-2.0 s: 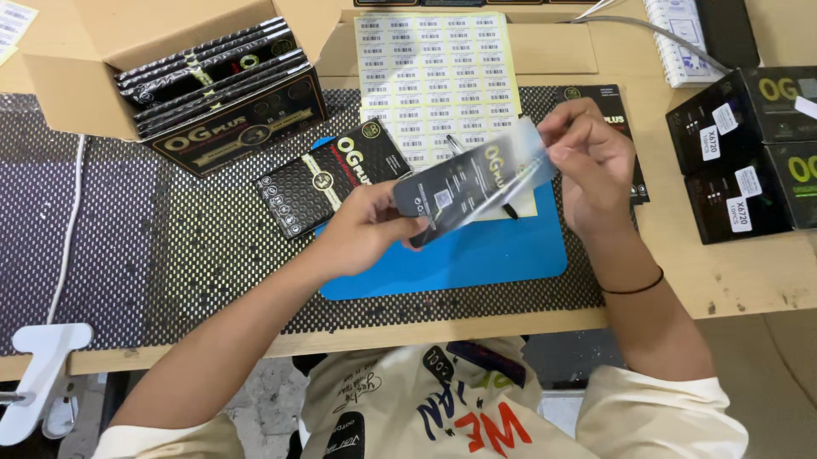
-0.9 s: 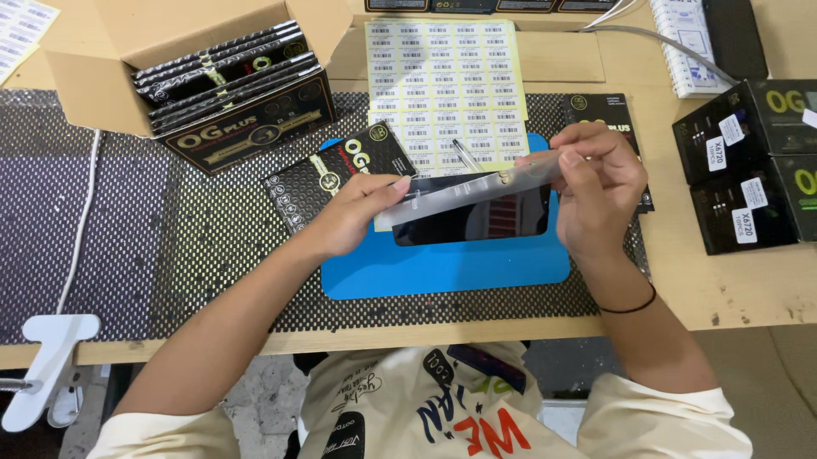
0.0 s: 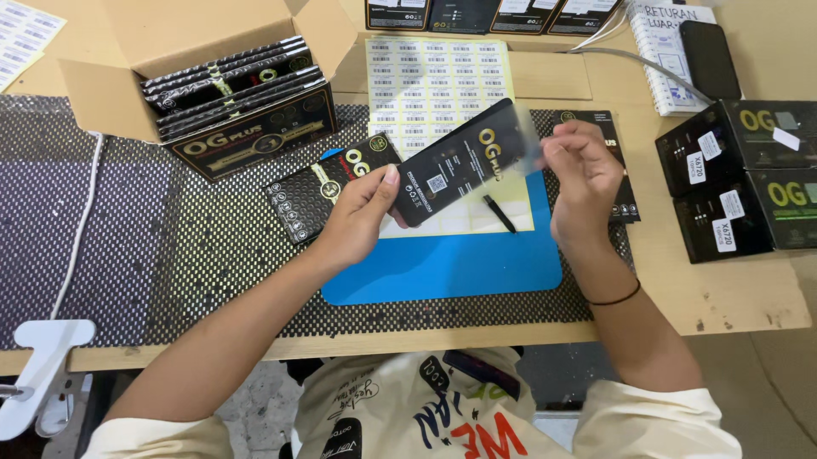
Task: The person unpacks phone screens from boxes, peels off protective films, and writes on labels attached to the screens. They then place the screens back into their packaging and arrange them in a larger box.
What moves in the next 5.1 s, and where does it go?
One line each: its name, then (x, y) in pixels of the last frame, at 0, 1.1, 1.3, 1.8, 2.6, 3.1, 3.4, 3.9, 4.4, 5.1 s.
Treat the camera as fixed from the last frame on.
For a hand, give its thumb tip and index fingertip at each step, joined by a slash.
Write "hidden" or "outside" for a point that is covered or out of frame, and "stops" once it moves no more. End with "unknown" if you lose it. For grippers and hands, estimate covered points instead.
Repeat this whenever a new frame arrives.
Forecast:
phone screen with orange flex cable: (457, 163) (454, 158) (457, 158) (458, 164) (484, 211) (455, 166) (463, 181) (488, 151) (485, 150) (477, 147)
left hand: (391, 172)/(420, 192) (402, 188)/(430, 182) (405, 188)/(433, 181) (401, 196)/(431, 188) (414, 191)/(448, 219) (426, 210)/(444, 204) (456, 250)/(458, 194) (455, 252)/(471, 243) (436, 244)/(464, 258) (456, 245)/(461, 246)
right hand: (548, 145)/(544, 150) (454, 204)/(434, 185) (459, 199)/(440, 180) (505, 164)/(500, 123) (522, 193)/(527, 191) (456, 219)/(455, 209) (465, 225)/(466, 220) (487, 219)/(483, 210) (486, 208)/(482, 207) (477, 210)/(470, 193)

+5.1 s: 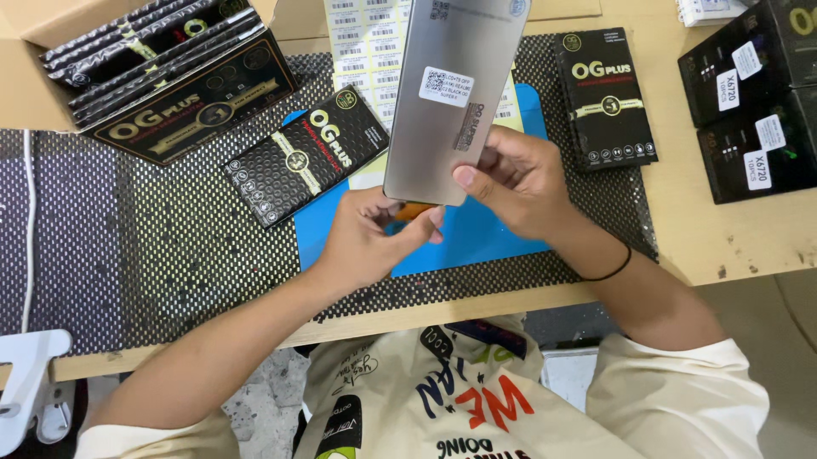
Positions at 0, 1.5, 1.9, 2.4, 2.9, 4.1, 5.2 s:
phone screen with orange flex cable: (454, 92) (506, 62) (503, 58) (403, 137) (397, 141) (401, 143) (405, 141)
left hand: (439, 215)/(445, 216) (448, 287)/(452, 260) (433, 269)/(433, 206) (383, 158)/(401, 154) (380, 151)/(395, 149) (382, 154)/(400, 152) (388, 158)/(400, 156)
right hand: (462, 170)/(453, 150) (513, 98)/(504, 86) (510, 98)/(500, 85) (421, 198)/(439, 195) (513, 107)/(493, 108) (522, 100)/(491, 107) (495, 93)/(489, 102)

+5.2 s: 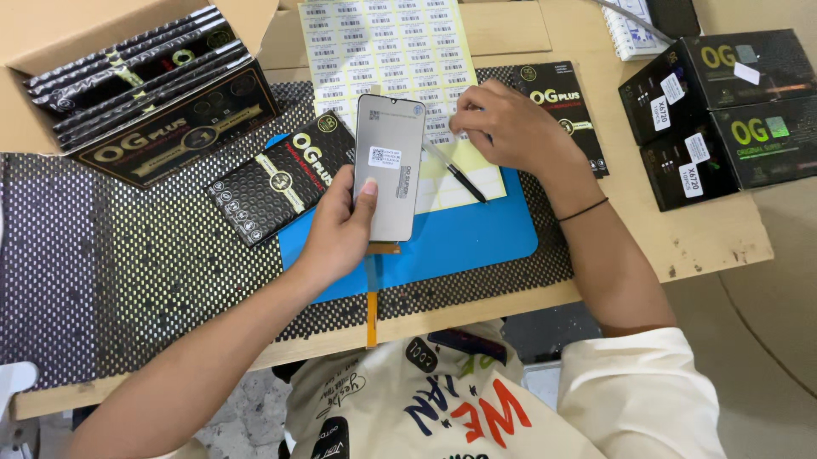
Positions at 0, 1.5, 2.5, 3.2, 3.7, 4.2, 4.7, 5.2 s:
phone screen with orange flex cable: (387, 167) (388, 171) (419, 196) (422, 198) (421, 197) (418, 193) (407, 220) (389, 223)
small white barcode sticker: (465, 134) (485, 103) (461, 192) (450, 189) (443, 170) (427, 164) (407, 192) (383, 194)
left hand: (372, 182)/(383, 181) (378, 181)/(391, 183) (404, 208)/(404, 225) (412, 216)/(410, 233) (405, 212)/(405, 229) (399, 211)/(401, 226) (407, 209)/(396, 202) (350, 175)/(382, 180)
right hand: (466, 124)/(461, 131) (498, 100)/(486, 103) (459, 196)/(473, 184) (452, 182)/(443, 184) (447, 162)/(434, 152) (435, 161)/(454, 129) (416, 204)/(410, 142) (439, 177)/(429, 136)

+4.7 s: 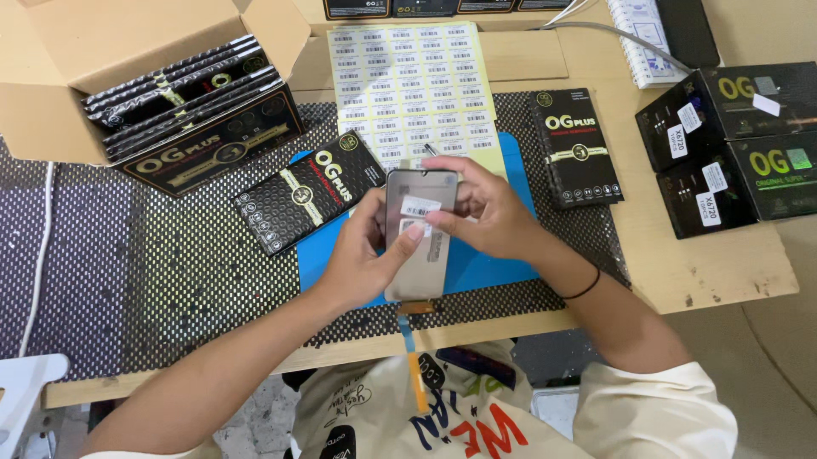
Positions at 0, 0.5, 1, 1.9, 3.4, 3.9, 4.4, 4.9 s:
phone screen with orange flex cable: (419, 233) (401, 236) (410, 225) (423, 230) (422, 230) (421, 229) (422, 230) (418, 236)
clear pen with black grip: (461, 178) (461, 178) (458, 160) (484, 201) (477, 208) (476, 212) (508, 176) (456, 164)
small white barcode sticker: (420, 207) (397, 208) (394, 200) (407, 212) stops
left hand: (419, 223)/(409, 216) (366, 189)/(397, 195) (395, 201)/(393, 194) (410, 221)/(407, 200) (409, 224)/(406, 202) (409, 222)/(407, 201) (407, 221)/(401, 198) (406, 213)/(403, 189)
right hand: (428, 218)/(425, 159) (451, 194)/(443, 154) (483, 201)/(480, 186) (422, 192)/(444, 206) (424, 186)/(445, 208) (426, 186)/(446, 209) (457, 164)/(477, 187) (449, 177)/(441, 141)

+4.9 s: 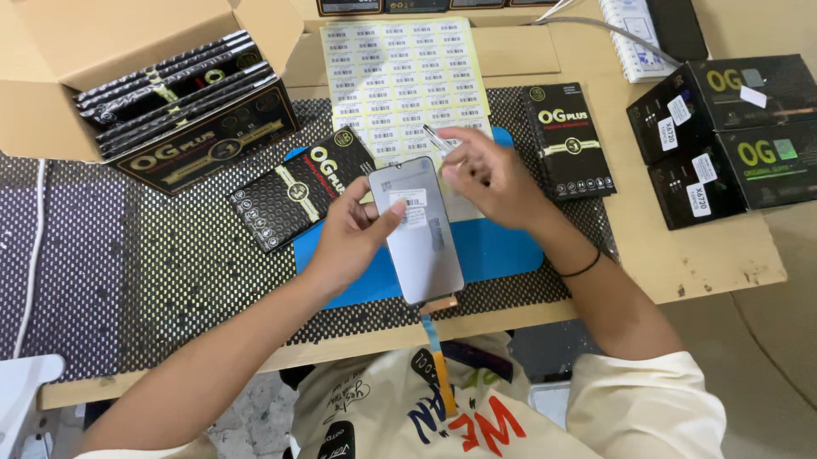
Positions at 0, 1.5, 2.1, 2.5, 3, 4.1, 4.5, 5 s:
phone screen with orange flex cable: (416, 229) (438, 138) hidden hidden hidden hidden hidden hidden
black OG Plus screen sleeve: (301, 190) (350, 203) (373, 195) (186, 76) (184, 61) hidden hidden hidden
black OG Plus screen sleeve: (569, 142) (569, 142) (569, 142) (569, 142) (569, 142) (537, 128) (458, 190) (404, 179)
clear pen with black grip: (454, 156) hidden (447, 146) (450, 152) (463, 142) (474, 163) stops
left hand: (404, 207)/(401, 184) (412, 222)/(369, 137) (361, 185)/(360, 150) (111, 111)/(114, 62) (248, 93)/(212, 67) (409, 207)/(404, 181) (450, 253)/(420, 151) (394, 217)/(396, 145)
right hand: (447, 170)/(438, 135) (482, 132)/(489, 113) (429, 186)/(427, 147) (449, 165)/(438, 144) (441, 178)/(427, 170) (510, 128)/(551, 56) (458, 223)/(503, 110) (472, 146)/(470, 167)

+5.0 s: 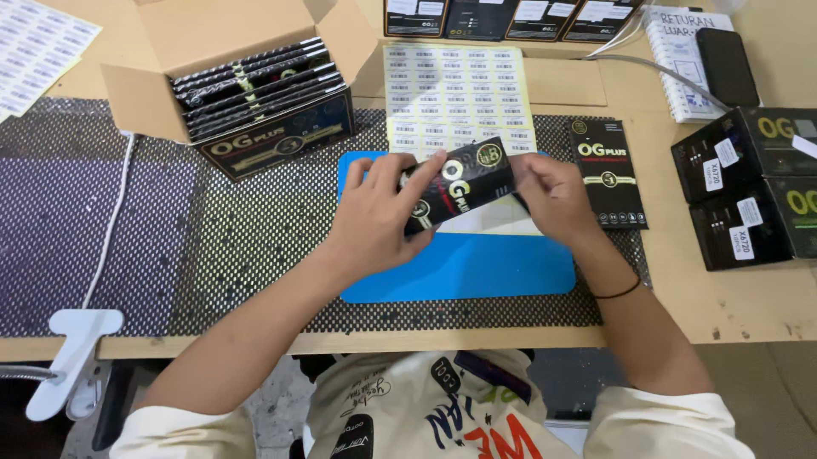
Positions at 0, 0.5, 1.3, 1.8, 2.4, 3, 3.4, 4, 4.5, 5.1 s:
black OG Plus screen sleeve: (447, 189) (445, 184) (352, 179) stops
phone screen with printed OG Plus front: hidden (521, 151) (474, 184) (482, 178) (458, 138) (436, 97) (446, 110) (450, 115) (442, 112) (444, 153)
clear printed protective film: hidden (521, 151) (474, 184) (482, 178) (460, 189) (480, 194) (485, 203) (485, 204) (473, 200) (470, 167)
left hand: (431, 224)/(445, 157) (421, 228)/(442, 150) (453, 210)/(462, 214) (463, 238)/(470, 210) (444, 208)/(436, 176) (419, 189)/(413, 154) (426, 197)/(416, 151) (423, 195)/(419, 167) (421, 193)/(414, 162) (429, 197)/(435, 187)
right hand: (513, 166)/(508, 186) (574, 133)/(563, 146) (529, 152)/(523, 133) (536, 146)/(548, 132) (475, 227)/(468, 232) (577, 180)/(572, 176) (590, 192)/(587, 185) (572, 203)/(573, 194) (558, 203)/(558, 198) (546, 162)/(550, 166)

